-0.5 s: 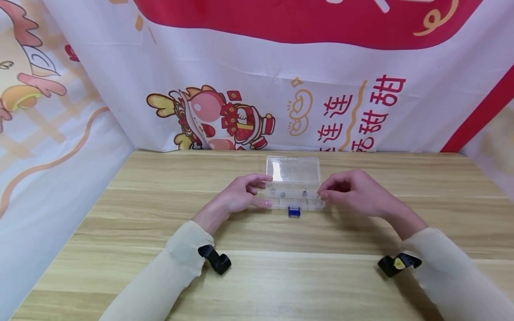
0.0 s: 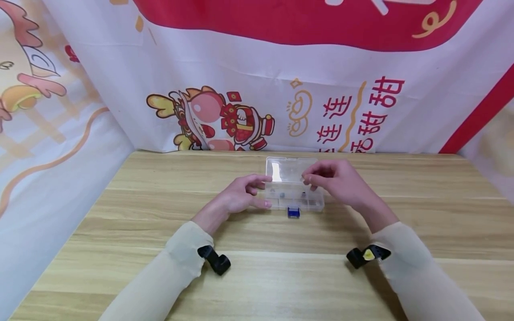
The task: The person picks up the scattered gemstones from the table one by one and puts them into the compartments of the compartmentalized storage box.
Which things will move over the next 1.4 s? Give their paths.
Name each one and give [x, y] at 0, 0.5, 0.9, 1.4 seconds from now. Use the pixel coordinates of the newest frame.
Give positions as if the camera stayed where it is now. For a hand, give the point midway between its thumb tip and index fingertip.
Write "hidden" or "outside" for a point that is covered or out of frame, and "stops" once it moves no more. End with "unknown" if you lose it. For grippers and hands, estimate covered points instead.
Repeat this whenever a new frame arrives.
small gemstone: [303, 177] [292, 187] [289, 195] hidden
right hand: [300, 177] [290, 186] [287, 193] unknown

